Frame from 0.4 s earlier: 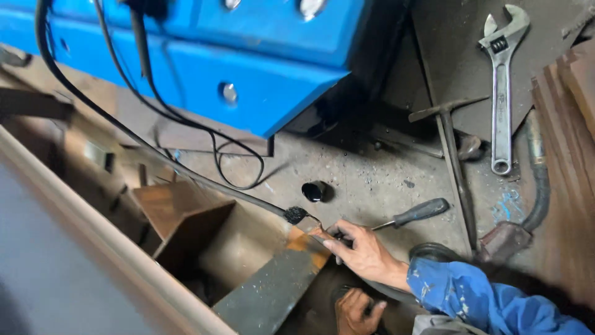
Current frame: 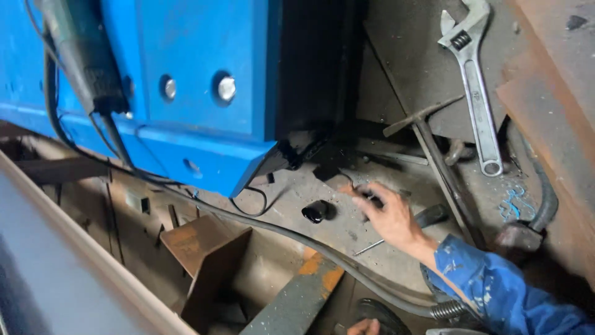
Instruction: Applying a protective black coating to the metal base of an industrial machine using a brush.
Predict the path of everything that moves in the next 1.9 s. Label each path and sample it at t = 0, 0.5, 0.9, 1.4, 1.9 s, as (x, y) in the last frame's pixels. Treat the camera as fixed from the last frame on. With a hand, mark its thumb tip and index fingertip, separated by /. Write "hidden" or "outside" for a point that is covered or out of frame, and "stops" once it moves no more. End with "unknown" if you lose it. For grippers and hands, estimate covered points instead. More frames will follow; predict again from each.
paintbrush with orange handle and black-coated bristles: (343, 185) (349, 181) (328, 218) stops
left hand: (376, 315)/(376, 322) (374, 303)/(378, 306) (376, 295)/(378, 308) (378, 302)/(385, 312) (381, 304)/(387, 312)
right hand: (354, 201)/(356, 195) (357, 201)/(361, 198) (341, 232)/(348, 225) stops

